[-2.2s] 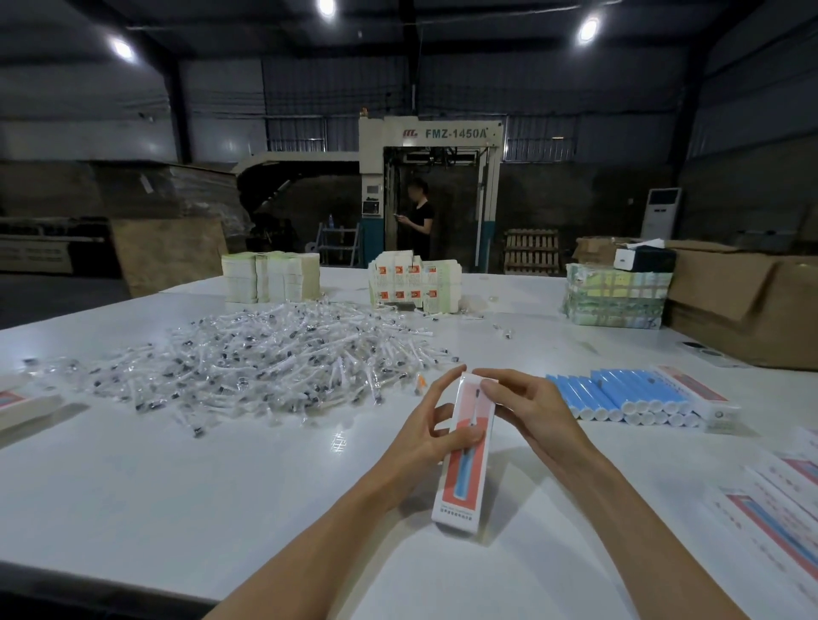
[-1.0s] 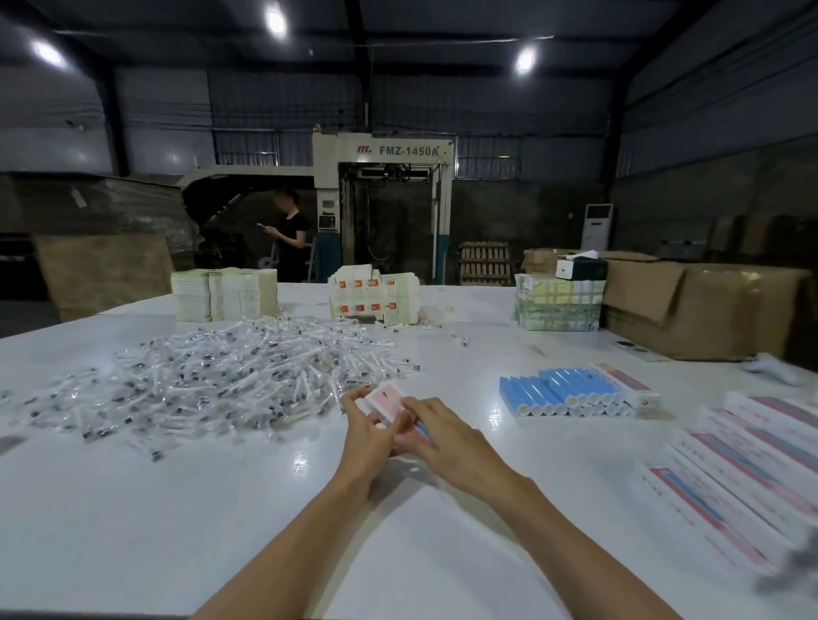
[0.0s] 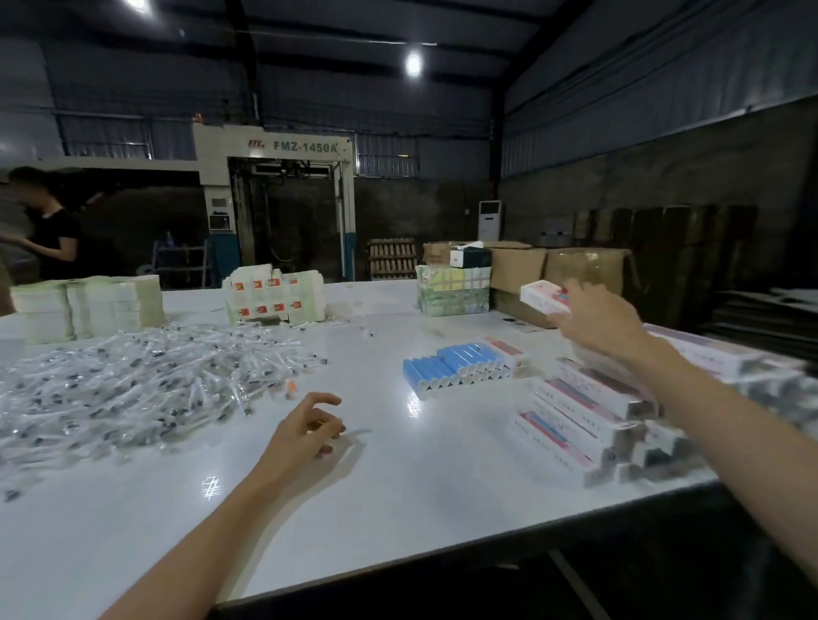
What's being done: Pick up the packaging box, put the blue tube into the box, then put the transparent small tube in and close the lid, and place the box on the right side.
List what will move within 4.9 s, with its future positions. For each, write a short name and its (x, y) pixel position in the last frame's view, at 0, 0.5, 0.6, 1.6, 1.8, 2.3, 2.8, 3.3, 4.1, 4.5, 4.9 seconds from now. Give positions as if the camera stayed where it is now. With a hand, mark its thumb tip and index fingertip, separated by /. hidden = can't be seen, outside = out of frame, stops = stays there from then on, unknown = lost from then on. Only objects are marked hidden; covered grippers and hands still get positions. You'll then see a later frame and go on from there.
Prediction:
white and pink packaging box: (569, 307) (646, 346) (643, 345) hidden hidden hidden hidden hidden hidden hidden hidden
white and pink packaging box: hidden hidden hidden outside outside outside outside (74, 411) (308, 400) (305, 401) (318, 399)
blue tube: hidden hidden hidden hidden hidden hidden hidden hidden (409, 372) (405, 395) (386, 356)
left hand: (337, 420)/(341, 405) (340, 430)/(349, 415) (341, 428)/(350, 414) (275, 405)/(278, 412) (99, 434)/(100, 419) outside outside (52, 389)/(55, 403) (311, 380)/(314, 381) (305, 391)/(314, 381) (327, 390)/(327, 378)
right hand: (553, 314)/(564, 293) (632, 345)/(638, 324) (614, 331)/(623, 314) (308, 382)/(306, 398) (290, 389)/(291, 407) (281, 394)/(281, 404) (287, 392)/(284, 400) (292, 392)/(286, 400) (420, 385)/(414, 374) (419, 398)/(418, 392) (392, 362)/(392, 360)

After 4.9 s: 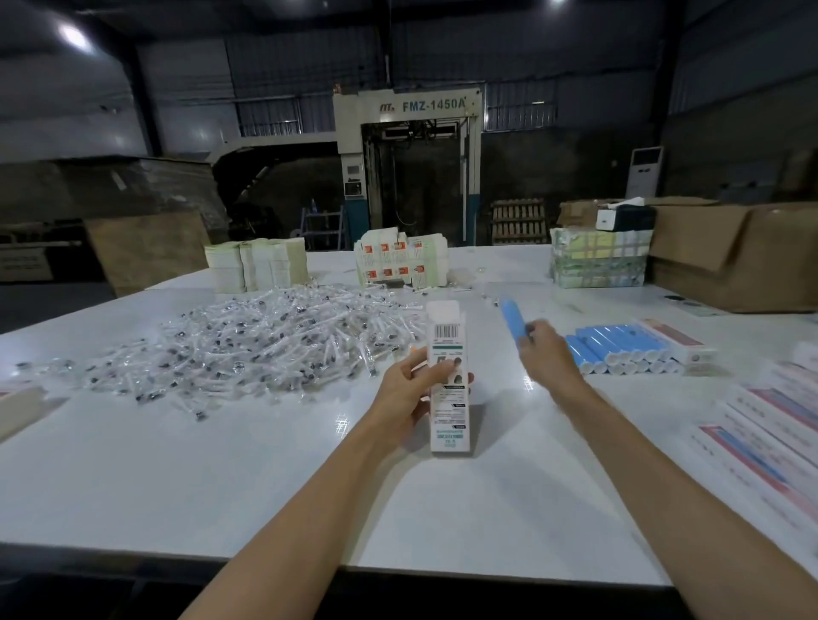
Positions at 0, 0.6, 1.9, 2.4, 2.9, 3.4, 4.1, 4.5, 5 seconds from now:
white and pink packaging box: (447, 381) (457, 390) (371, 350) (440, 378) (450, 389) (450, 390) (462, 393) (464, 403) (464, 417)
blue tube: (519, 334) (488, 278) hidden hidden hidden hidden hidden hidden hidden
small transparent wrapped tube: hidden hidden hidden (494, 286) (453, 295) hidden hidden hidden hidden
left hand: (453, 365)/(453, 352) (465, 368)/(465, 355) (378, 336)/(367, 328) (451, 362)/(433, 342) (464, 365)/(444, 342) (459, 363)/(438, 341) (467, 365)/(444, 320) (473, 374)/(456, 338) (477, 385)/(466, 347)
right hand: (526, 341)/(526, 338) (479, 284)/(508, 239) (380, 349)/(363, 362) (494, 287)/(520, 239) (448, 295)/(452, 276) (449, 320)/(442, 311) (464, 349)/(461, 331) (475, 339)/(467, 340) (488, 341)/(481, 337)

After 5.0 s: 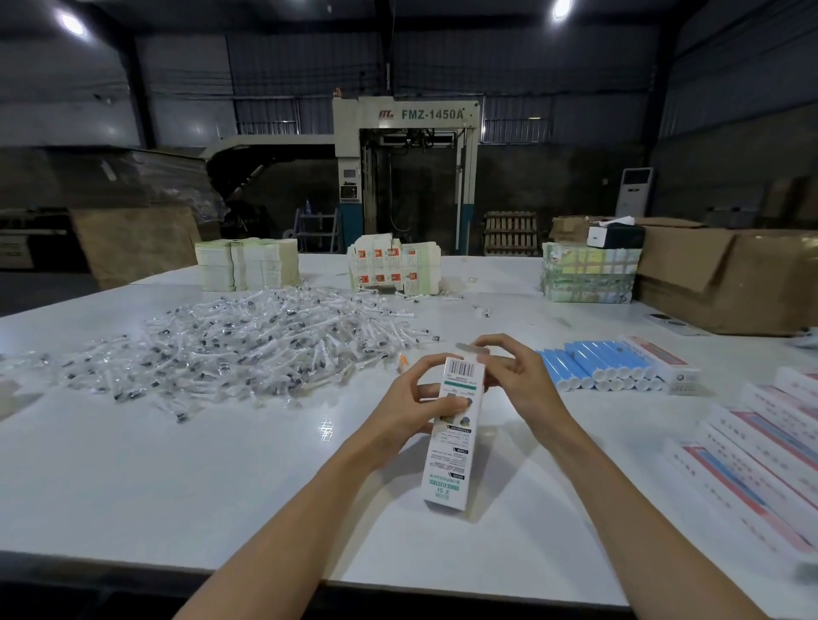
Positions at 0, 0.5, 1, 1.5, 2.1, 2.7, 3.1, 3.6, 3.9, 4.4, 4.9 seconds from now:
white and pink packaging box: (454, 431) (452, 428) (454, 433) (458, 442) (456, 439) (452, 424) (452, 420) (472, 404) (616, 307) outside outside
left hand: (466, 398)/(457, 358) (464, 396)/(447, 353) (468, 402)/(452, 347) (471, 408)/(460, 359) (473, 405)/(457, 357) (449, 360)/(440, 342) (446, 369)/(441, 351) (441, 370)/(432, 355) (450, 414)/(464, 396) (446, 415)/(467, 413) (448, 418)/(469, 428)
right hand: (479, 353)/(473, 349) (476, 342)/(466, 351) (474, 361)/(466, 361) (470, 367)/(461, 374) (474, 362)/(463, 367) (462, 356)/(456, 341) (458, 357)/(453, 343) (467, 375)/(455, 379) (600, 304)/(608, 300) outside outside

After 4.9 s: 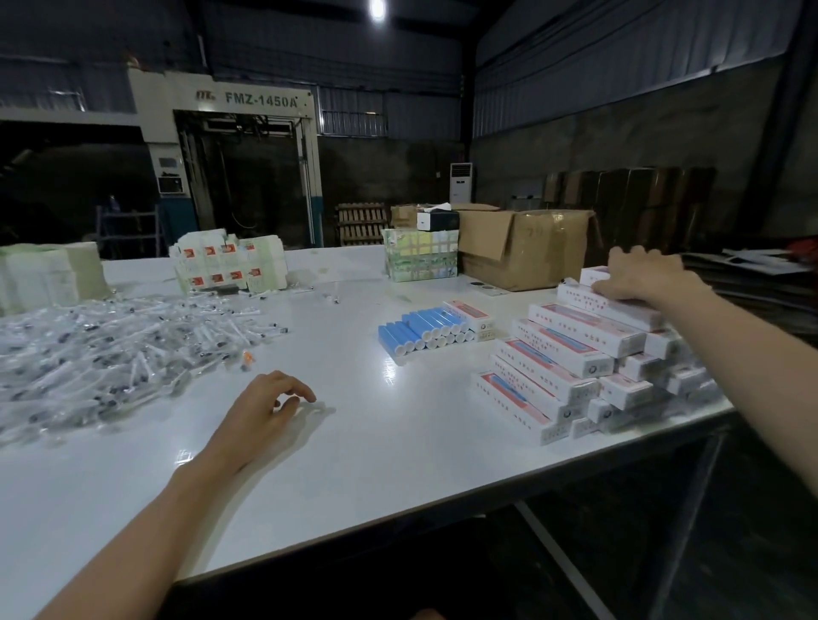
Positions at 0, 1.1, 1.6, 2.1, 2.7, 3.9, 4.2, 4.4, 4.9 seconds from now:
white and pink packaging box: (626, 283) hidden hidden hidden hidden hidden (561, 295) hidden hidden
white and pink packaging box: hidden outside outside outside (203, 358) (260, 372) (260, 373) (261, 374) (264, 379)
blue tube: hidden (385, 340) (385, 340) (385, 340) (385, 340) (384, 364) (385, 372) (375, 362) (313, 260)
left hand: (293, 399)/(313, 403) (163, 387)/(163, 388) outside outside (205, 354)/(211, 352) (280, 361)/(290, 360) (286, 364)/(294, 360) (286, 366)/(292, 360) (292, 366)/(297, 357)
right hand: (591, 286)/(619, 264) (257, 380)/(252, 392) (248, 381)/(244, 396) (246, 383)/(244, 398) (270, 368)/(262, 382) (405, 374)/(400, 361) (392, 365)/(391, 359) (369, 362)/(384, 338) (309, 257)/(339, 224)

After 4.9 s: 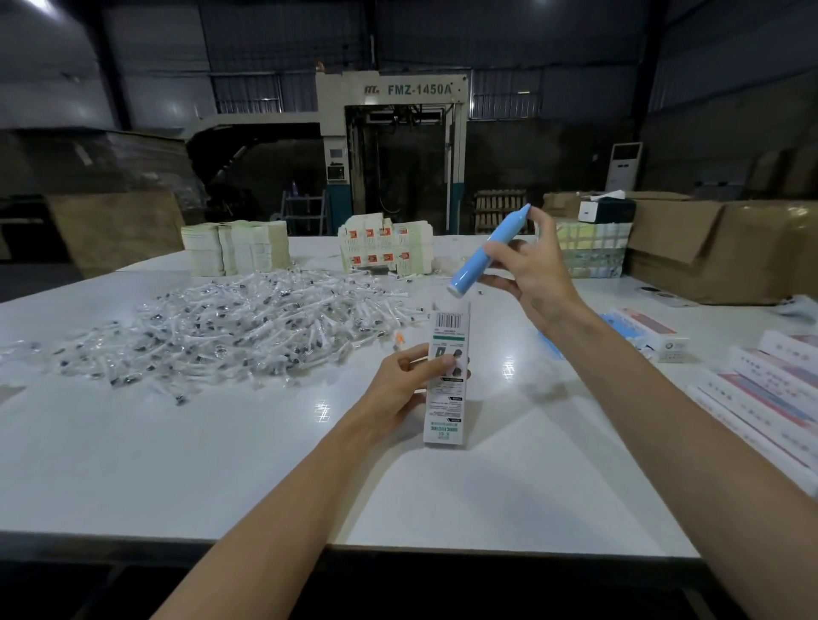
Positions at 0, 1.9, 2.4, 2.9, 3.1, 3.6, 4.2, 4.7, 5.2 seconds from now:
white and pink packaging box: (447, 376) (350, 334) (370, 339) (405, 347) (433, 365) (441, 370) (448, 368) (463, 374) (460, 404)
small transparent wrapped tube: hidden hidden hidden (461, 282) (464, 245) (445, 298) hidden hidden hidden
left hand: (454, 360)/(457, 350) (348, 328)/(357, 330) (374, 330)/(384, 332) (421, 337)/(425, 334) (448, 353)/(449, 345) (455, 356)/(451, 342) (453, 354)/(448, 338) (445, 342)/(432, 302) (455, 363)/(453, 340)
right hand: (486, 247)/(519, 212) (364, 324)/(354, 334) (385, 325)/(377, 341) (471, 259)/(473, 258) (480, 218)/(486, 209) (439, 283)/(450, 283) (450, 328)/(465, 296) (455, 331)/(453, 310) (479, 329)/(473, 333)

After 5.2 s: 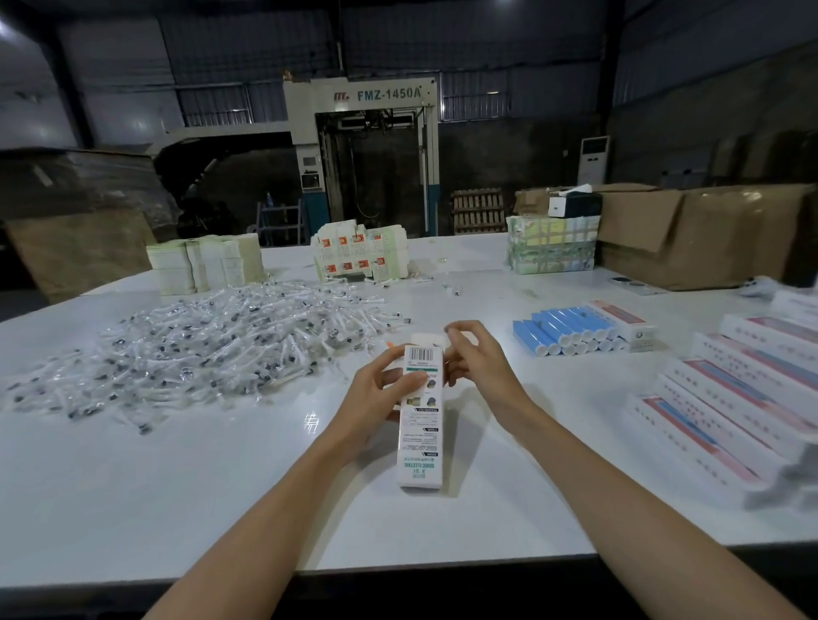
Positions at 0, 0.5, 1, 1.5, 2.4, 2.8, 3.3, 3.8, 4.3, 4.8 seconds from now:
white and pink packaging box: (422, 414) (421, 421) (426, 426) (431, 436) (423, 419) (423, 422) (427, 388) (490, 360) (800, 290) outside
left hand: (425, 370)/(422, 346) (427, 377)/(416, 357) (436, 383)/(423, 360) (444, 393)/(424, 346) (428, 373)/(413, 345) (429, 374)/(416, 351) (415, 361)/(390, 344) (417, 371)/(411, 354) (425, 395)/(439, 384) (424, 398)/(441, 390)
right hand: (448, 333)/(443, 337) (440, 348)/(427, 349) (437, 351)/(432, 355) (440, 367)/(434, 365) (426, 348)/(417, 344) (428, 354)/(420, 352) (428, 347)/(404, 378) (473, 331)/(474, 336) (760, 293)/(787, 273) (789, 330)/(807, 296)

